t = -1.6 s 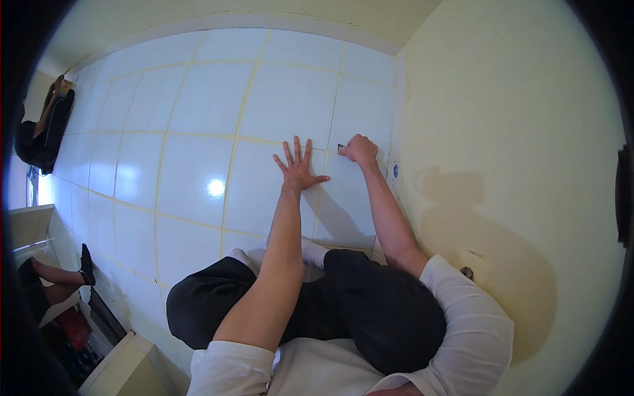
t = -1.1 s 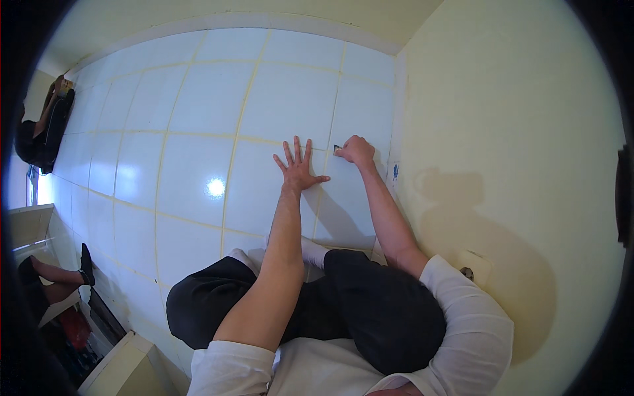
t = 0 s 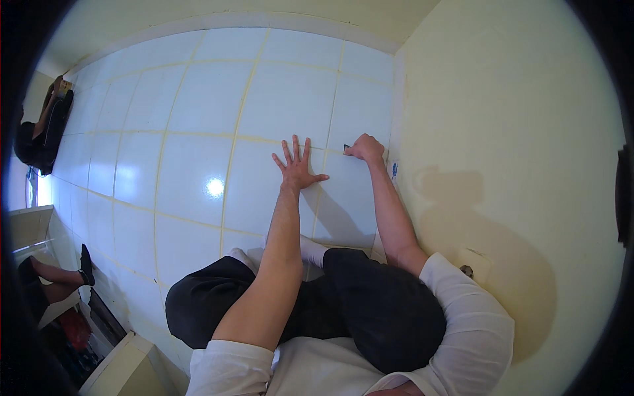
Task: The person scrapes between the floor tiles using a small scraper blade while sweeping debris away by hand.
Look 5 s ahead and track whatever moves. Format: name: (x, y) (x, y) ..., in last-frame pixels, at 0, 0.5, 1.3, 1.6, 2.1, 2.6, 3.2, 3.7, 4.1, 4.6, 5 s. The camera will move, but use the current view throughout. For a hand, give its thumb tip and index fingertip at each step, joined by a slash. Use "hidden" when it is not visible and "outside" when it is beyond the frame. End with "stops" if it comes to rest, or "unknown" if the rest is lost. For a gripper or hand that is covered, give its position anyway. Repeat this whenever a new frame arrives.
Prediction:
right hand: (347, 155)/(359, 150) (342, 156)/(351, 152) (346, 155)/(358, 150) (344, 155)/(356, 150) (345, 154)/(357, 150) (345, 154)/(355, 153) (338, 152)/(346, 155) stops

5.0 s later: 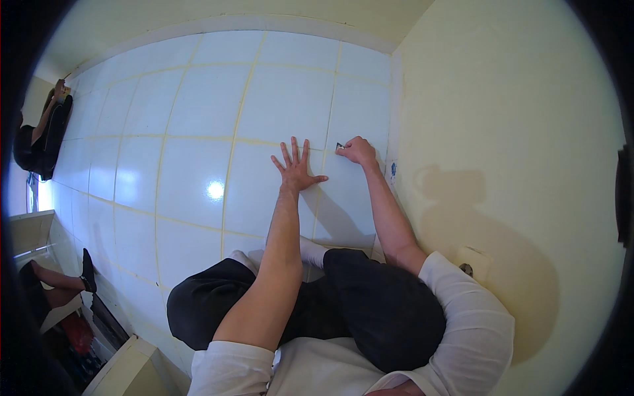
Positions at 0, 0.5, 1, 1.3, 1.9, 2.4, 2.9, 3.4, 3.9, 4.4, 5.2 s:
small scraper blade: (341, 147) (356, 140) (358, 139) (359, 138) (352, 145) (350, 146) (354, 146) (350, 145) (349, 146) (344, 146) (350, 145)
right hand: (339, 152)/(348, 152) (349, 144)/(356, 149) (358, 140)/(362, 148) (358, 140)/(362, 147) (351, 148)/(356, 152) stops

